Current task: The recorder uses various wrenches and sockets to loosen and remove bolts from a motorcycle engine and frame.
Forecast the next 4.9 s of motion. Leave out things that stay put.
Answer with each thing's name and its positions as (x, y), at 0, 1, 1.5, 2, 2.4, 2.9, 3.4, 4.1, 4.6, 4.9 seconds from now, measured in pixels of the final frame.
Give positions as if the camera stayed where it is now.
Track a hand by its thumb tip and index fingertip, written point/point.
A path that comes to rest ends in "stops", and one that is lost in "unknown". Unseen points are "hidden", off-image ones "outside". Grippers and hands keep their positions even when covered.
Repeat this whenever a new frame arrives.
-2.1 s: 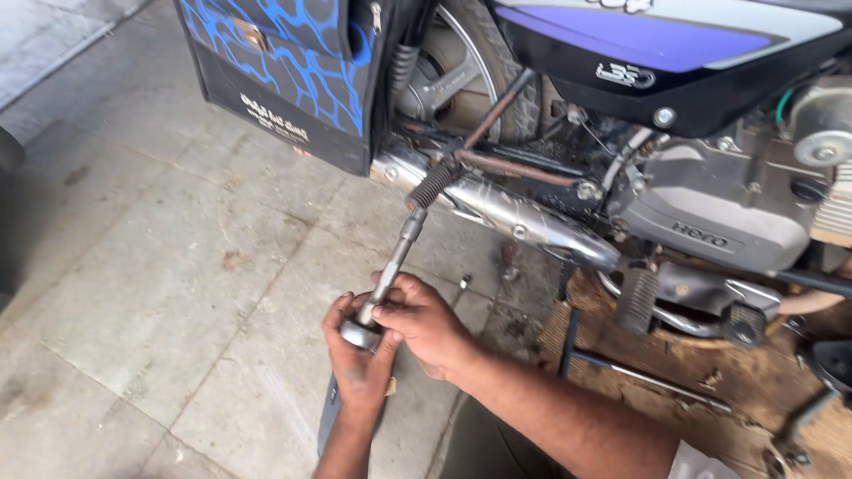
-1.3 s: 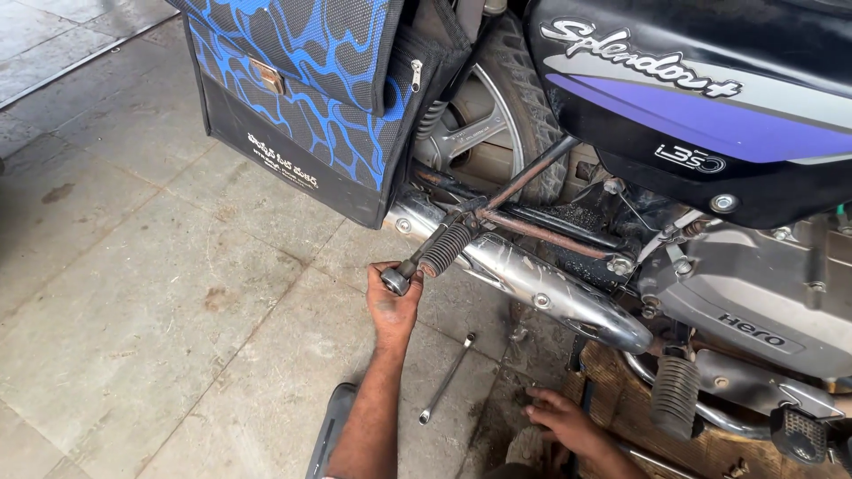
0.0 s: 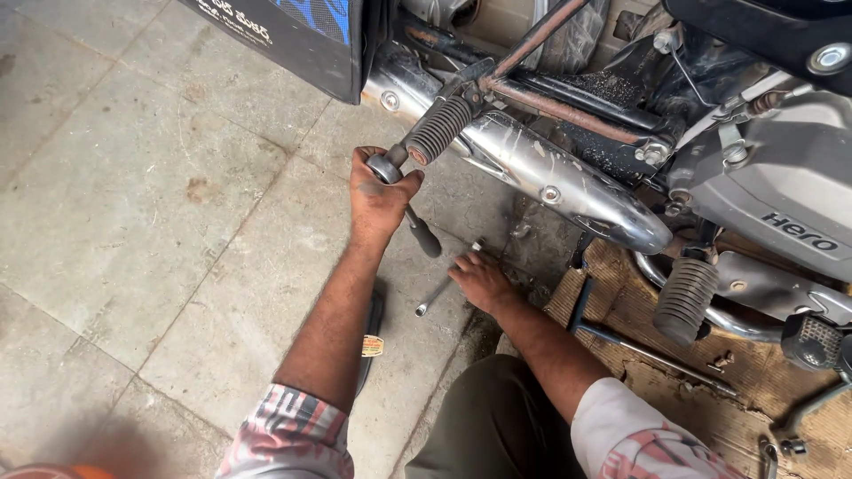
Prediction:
ratchet wrench with socket extension: (397, 194) (399, 183) (399, 180) (401, 184) (430, 208) (428, 205) (433, 205) (398, 180) (427, 202) (401, 182)
double-ended ring spanner: (447, 279) (522, 21) outside outside outside outside outside outside outside outside
left hand: (421, 173)/(386, 156) (428, 168)/(395, 135) (428, 166)/(399, 145) (426, 165)/(398, 146) (410, 154)/(406, 155) (397, 192)/(392, 160) (419, 200)/(403, 166) (416, 177)/(398, 160) (405, 158)/(408, 171) (427, 182)/(389, 160)
right hand: (465, 281)/(448, 266) (531, 79)/(523, 71) outside outside (461, 27)/(467, 34) (475, 49)/(467, 53) (481, 55)/(469, 55) (476, 54)/(477, 58) (469, 57)/(477, 59) (464, 56)/(468, 59)

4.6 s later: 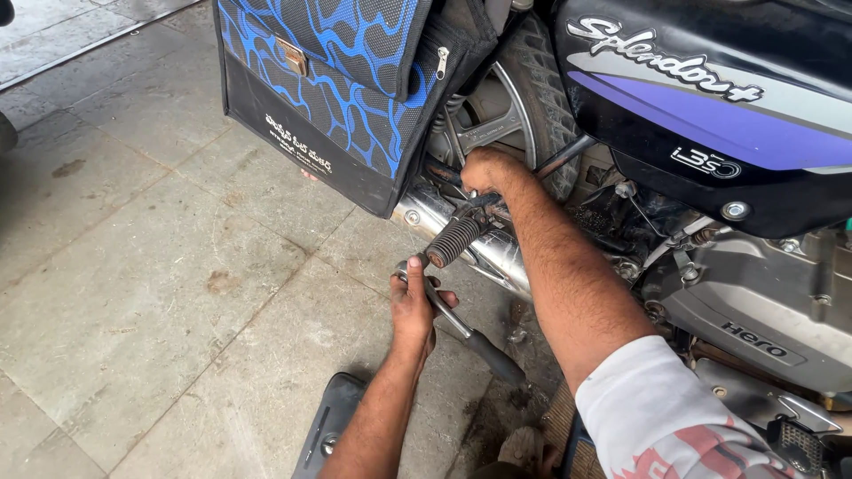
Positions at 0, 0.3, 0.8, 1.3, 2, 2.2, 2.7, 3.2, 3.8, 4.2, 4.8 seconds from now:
ratchet wrench with socket extension: (434, 298) (414, 280) (422, 293) (419, 308) (392, 299) (402, 303) (372, 264) (386, 279) (400, 268) (440, 305) (402, 289)
double-ended ring spanner: (455, 141) (462, 146) (467, 141) (428, 168) (424, 154) (430, 142) (429, 139) (430, 144) (437, 143) (428, 153) (437, 142)
left hand: (418, 260)/(419, 272) (436, 281)/(405, 261) (426, 269)/(412, 269) (413, 267)/(403, 268) (393, 250)/(386, 257) (371, 241)/(402, 256) (408, 264)/(386, 257) (391, 257)/(374, 258) (423, 261)/(399, 256) (398, 244)/(416, 257) (425, 304)/(401, 260)
right hand: (472, 189)/(478, 191) (468, 188)/(470, 190) (470, 181)/(464, 192) (442, 178)/(445, 192) (434, 168)/(431, 173) (444, 169)/(441, 176) (445, 169)/(440, 174) (446, 174)/(443, 177) (392, 170)/(392, 175) (433, 162)/(436, 176) (435, 170)/(441, 182)

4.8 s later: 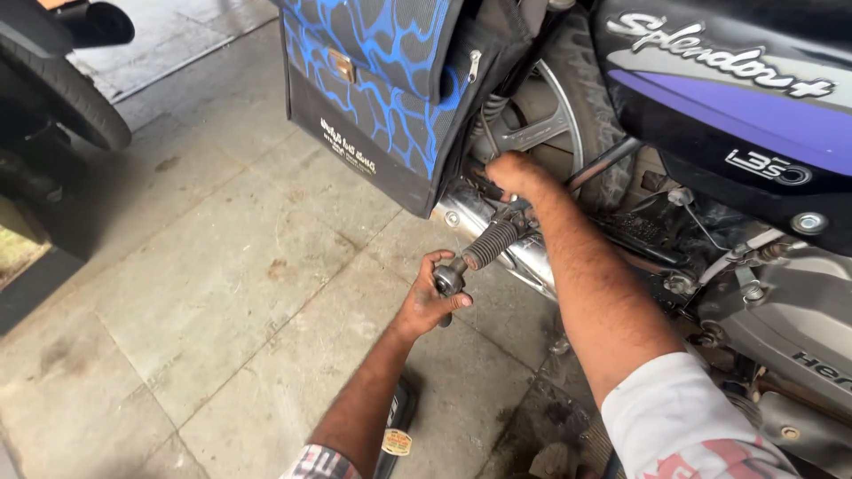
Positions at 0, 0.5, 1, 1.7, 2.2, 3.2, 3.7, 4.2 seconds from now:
ratchet wrench with socket extension: (447, 283) (479, 315) (448, 282) (460, 306) (447, 281) (443, 280) (441, 280) (458, 312)
double-ended ring spanner: (491, 141) (494, 141) (499, 144) (500, 149) (512, 179) (521, 146) stops
left hand: (469, 299)/(448, 255) (446, 270)/(456, 267) (469, 296)/(446, 260) (457, 280)/(452, 271) (463, 289)/(443, 262) (460, 289)/(444, 265) (458, 287)/(444, 267) (444, 269)/(445, 274)
right hand: (487, 169)/(494, 181) (497, 172)/(499, 178) (500, 172)/(503, 181) (496, 166)/(499, 181) (508, 148)/(505, 164) (518, 144)/(515, 130) (522, 140)/(525, 132) (514, 133)/(515, 148)

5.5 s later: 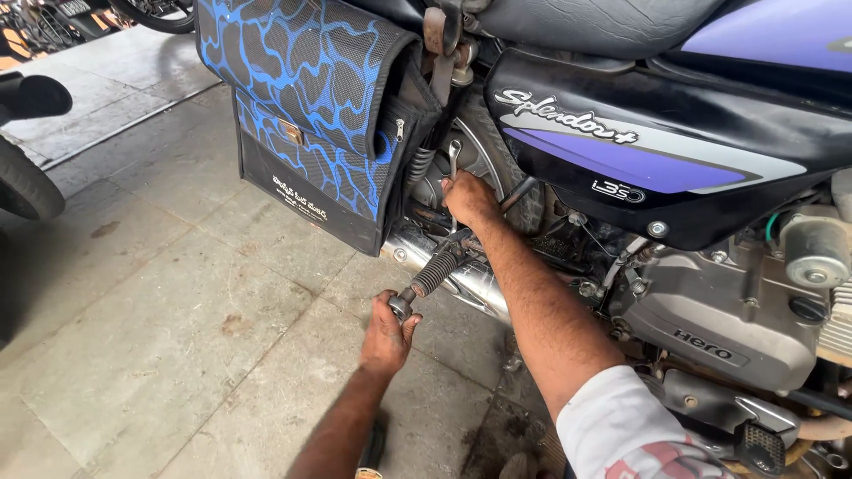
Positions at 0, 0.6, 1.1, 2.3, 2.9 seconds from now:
ratchet wrench with socket extension: (399, 309) (396, 311) (422, 335) (411, 330) (395, 310)
left hand: (411, 310)/(386, 292) (406, 306)/(390, 303) (393, 294)/(407, 303) (408, 303)/(399, 303) (414, 307)/(384, 292)

